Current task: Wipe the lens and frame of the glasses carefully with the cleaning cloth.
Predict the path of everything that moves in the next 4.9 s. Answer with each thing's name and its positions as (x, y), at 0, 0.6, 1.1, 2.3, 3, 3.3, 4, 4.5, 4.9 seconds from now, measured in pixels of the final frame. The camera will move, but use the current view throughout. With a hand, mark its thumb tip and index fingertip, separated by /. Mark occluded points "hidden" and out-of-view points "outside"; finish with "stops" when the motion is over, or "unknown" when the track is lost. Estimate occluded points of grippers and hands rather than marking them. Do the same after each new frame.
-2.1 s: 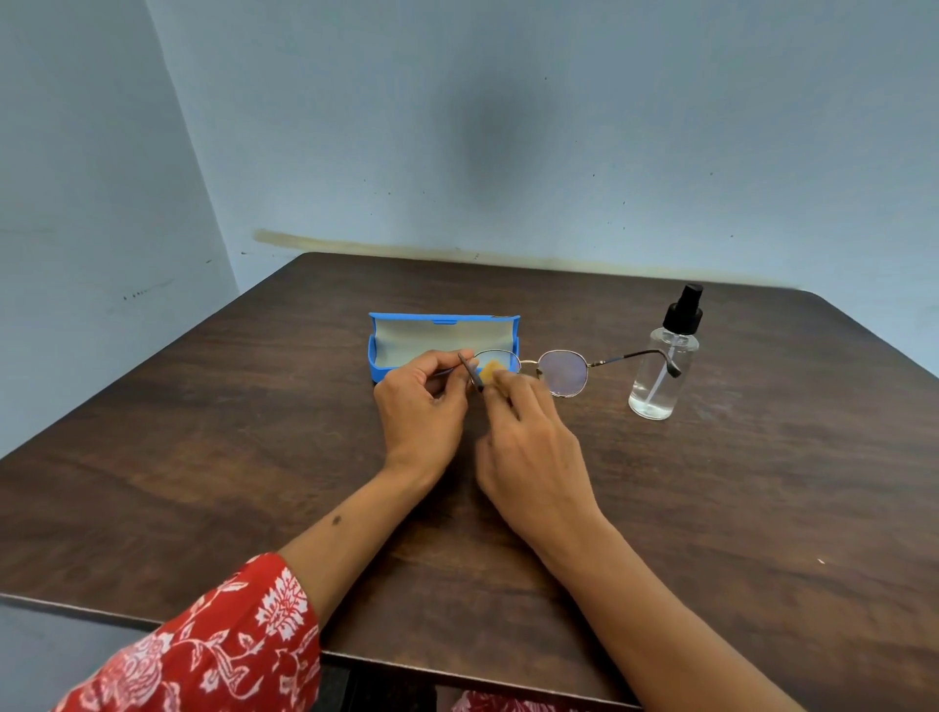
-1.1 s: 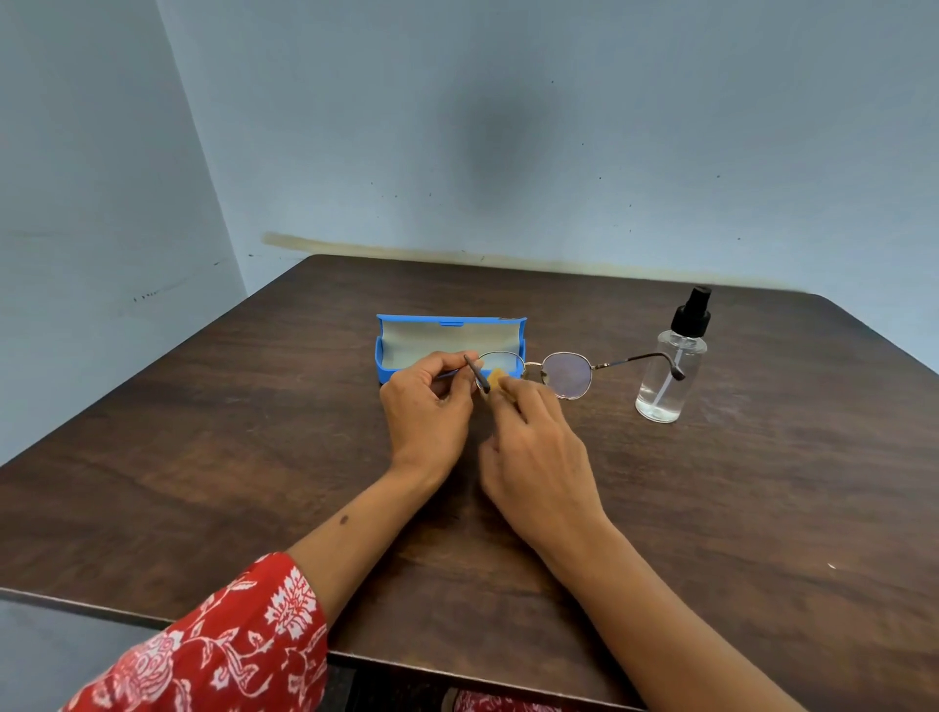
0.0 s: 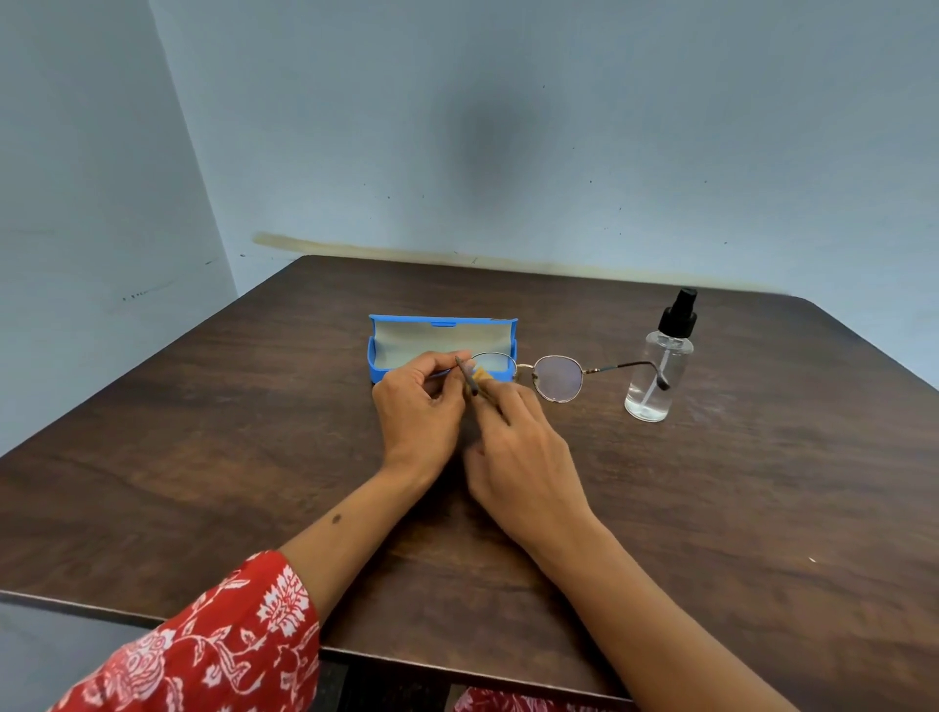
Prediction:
yellow cleaning cloth: (481, 377) (484, 379) (501, 373) (500, 377) (503, 378) (503, 379) (502, 379) (484, 383) (499, 376)
right hand: (485, 434)/(477, 391) (490, 431)/(481, 394) (506, 425)/(500, 388) (500, 430)/(495, 400) (504, 432)/(500, 402) (500, 435)/(499, 402) (501, 428)/(495, 401) (490, 432)/(481, 399) (501, 428)/(494, 395)

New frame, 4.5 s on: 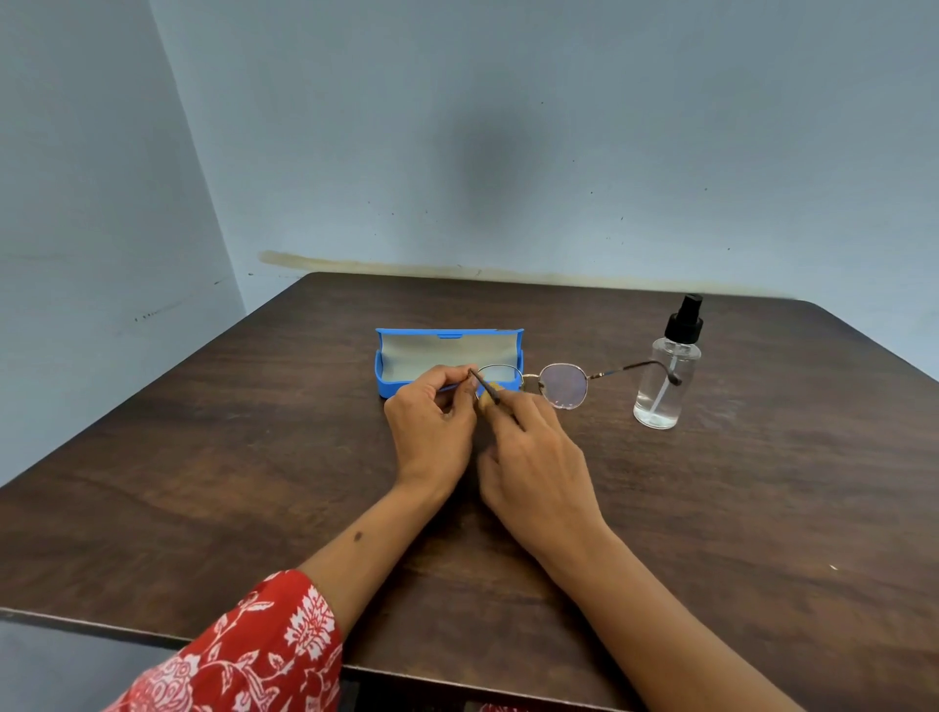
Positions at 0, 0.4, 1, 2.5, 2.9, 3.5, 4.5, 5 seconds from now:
yellow cleaning cloth: (490, 393) (506, 386) (506, 377) (515, 371) (506, 380) (513, 372) (503, 375) (510, 372)
right hand: (497, 442)/(487, 410) (509, 438)/(501, 405) (519, 426)/(511, 393) (521, 425)/(512, 396) (516, 431)/(505, 398) (519, 424)/(513, 393) stops

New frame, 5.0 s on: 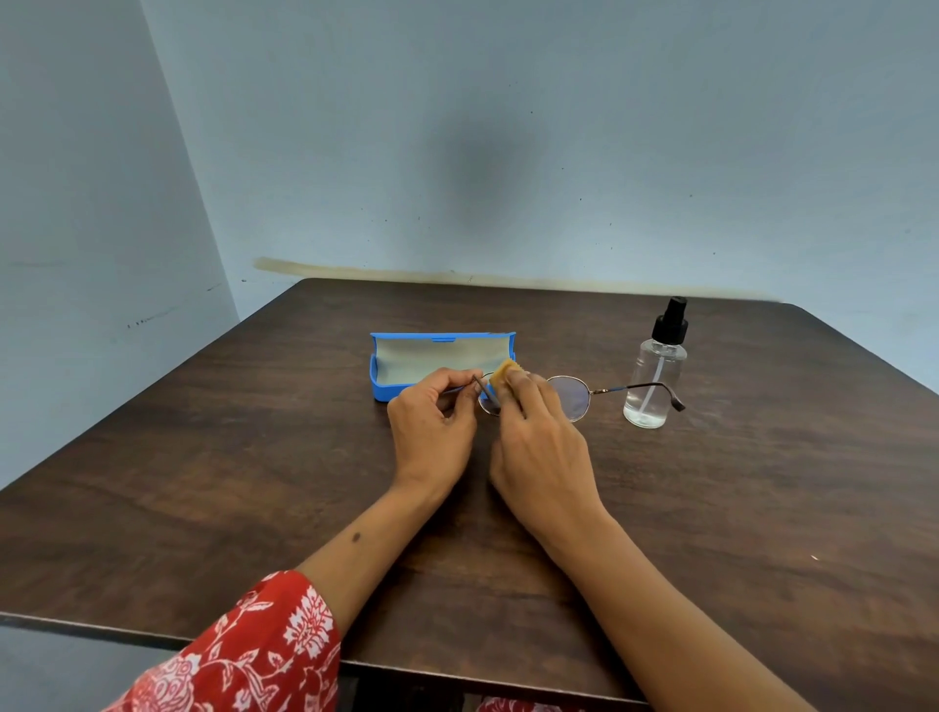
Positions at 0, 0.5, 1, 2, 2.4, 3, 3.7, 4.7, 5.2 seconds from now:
round wire-frame glasses: (536, 386) (533, 388) (531, 387) (513, 374) stops
yellow cleaning cloth: (503, 373) (492, 392) (491, 390) (561, 379) (553, 382) (559, 384) (539, 387) (541, 386) (557, 386)
left hand: (473, 383)/(479, 369) (471, 385)/(477, 371) (469, 382)/(475, 375) (455, 377)/(461, 370) stops
right hand: (514, 425)/(504, 392) (505, 440)/(494, 409) (506, 456)/(493, 410) (555, 430)/(560, 386) (550, 432)/(549, 385) (551, 425)/(554, 380) (539, 430)/(536, 393) (539, 429)/(538, 391) (548, 426)/(550, 384)

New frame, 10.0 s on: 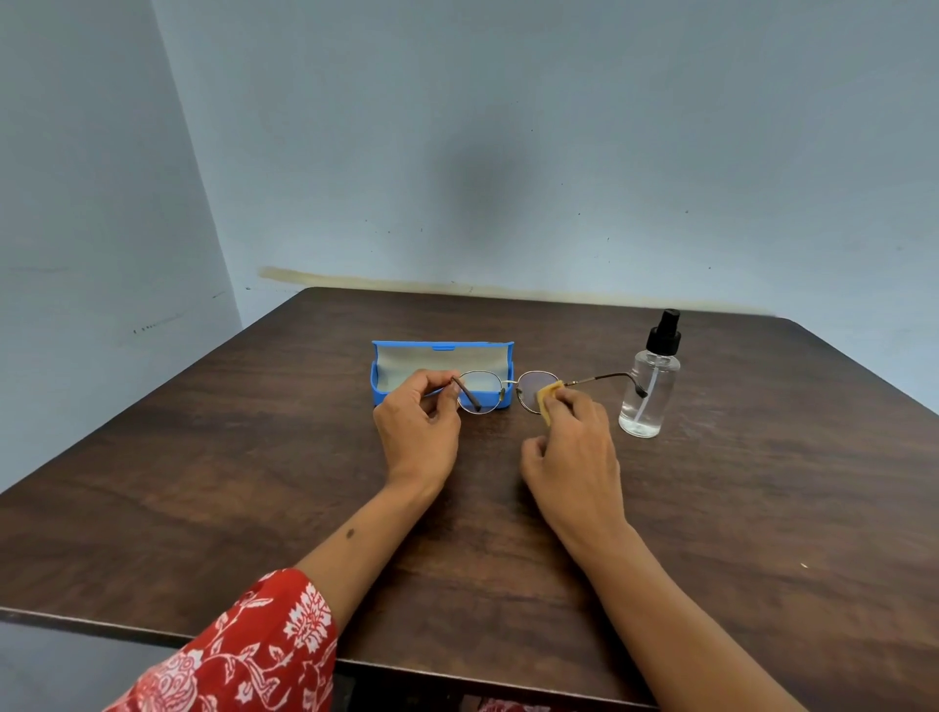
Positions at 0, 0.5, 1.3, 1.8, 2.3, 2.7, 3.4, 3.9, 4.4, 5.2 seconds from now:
round wire-frame glasses: (509, 385) (510, 384) (510, 384) (510, 384) (514, 393) (521, 405) (539, 391) (528, 365) (532, 358) (523, 361)
yellow cleaning cloth: (549, 396) (553, 397) (533, 397) (558, 401) (576, 405) (593, 418) (593, 409) (550, 393) (485, 364) (473, 366)
left hand: (452, 383)/(457, 371) (454, 383)/(457, 371) (453, 382)/(457, 371) (455, 381)/(459, 371) (458, 380)/(456, 370) (462, 387)/(459, 377) (482, 363)/(491, 372) (472, 351)/(476, 363) (472, 350)/(480, 357) (464, 349)/(472, 359)
right hand: (544, 435)/(543, 396) (545, 434)/(547, 398) (537, 437)/(532, 398) (563, 428)/(557, 395) (591, 396)/(580, 380) (584, 382)/(583, 403) (608, 377)/(593, 398) (536, 397)/(544, 364) (494, 367)/(488, 367) (488, 385)/(479, 361)

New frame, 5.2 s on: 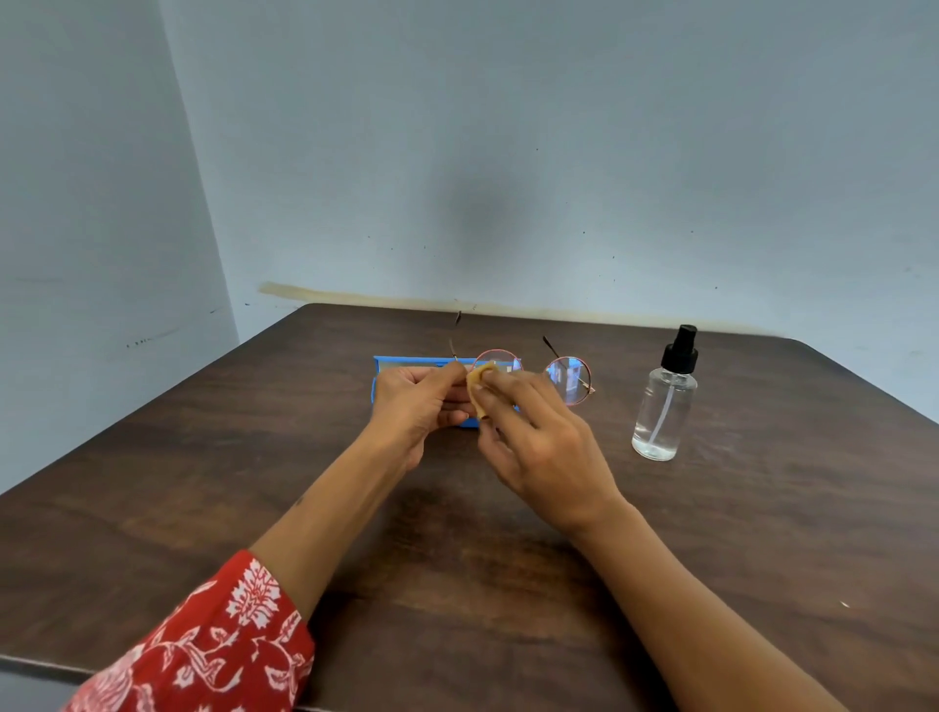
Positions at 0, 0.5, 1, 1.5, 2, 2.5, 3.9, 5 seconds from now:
yellow cleaning cloth: (480, 382) (505, 362) (494, 360) (488, 384) (512, 360) (490, 369) (499, 364) (509, 362)
right hand: (496, 402)/(486, 377) (528, 381)/(507, 366) (520, 378)/(501, 361) (508, 405)/(491, 383) (531, 392)/(515, 365) (511, 396)/(492, 371) (522, 384)/(500, 364) (530, 397)/(513, 362)

